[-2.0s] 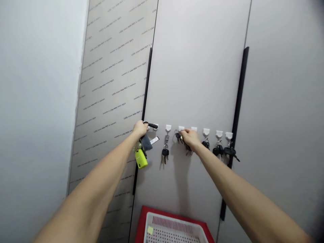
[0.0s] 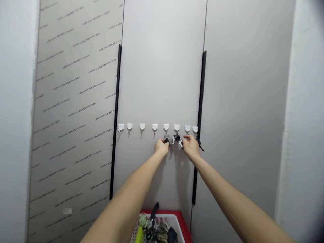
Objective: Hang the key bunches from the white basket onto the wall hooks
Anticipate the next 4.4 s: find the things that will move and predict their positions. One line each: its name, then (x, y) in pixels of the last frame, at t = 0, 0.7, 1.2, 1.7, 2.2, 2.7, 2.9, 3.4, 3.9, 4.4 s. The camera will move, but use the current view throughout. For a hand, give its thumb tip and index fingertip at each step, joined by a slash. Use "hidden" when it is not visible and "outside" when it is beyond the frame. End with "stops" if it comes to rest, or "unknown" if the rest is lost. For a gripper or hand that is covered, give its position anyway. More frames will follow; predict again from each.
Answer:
small black-headed key bunch: (167, 142) (169, 138) (166, 129) (167, 129) (170, 136) (169, 158) (158, 195) hidden hidden hidden
round black-headed key bunch: (186, 144) (186, 144) (186, 144) (186, 144) (189, 143) (190, 131) (189, 133) (188, 142) stops
key bunch with long black key: (199, 142) (199, 142) (199, 142) (199, 142) hidden hidden hidden (199, 136) (195, 132) (181, 169)
left hand: (168, 143)/(165, 141) (167, 133)/(167, 135) (164, 126)/(164, 127) (165, 123)/(166, 123) (169, 126)/(170, 127) (167, 148)/(170, 149) (160, 183)/(164, 186) (147, 235)/(152, 235) (142, 231)/(148, 229) (142, 231)/(146, 229)
right hand: (182, 139)/(182, 136) (187, 129)/(184, 128) (177, 140)/(173, 138) (178, 160)/(175, 157) (189, 143)/(191, 141) (190, 130)/(191, 129) (192, 128)/(192, 128) (192, 136)/(195, 133) (195, 131)/(194, 133) (179, 164)/(180, 166)

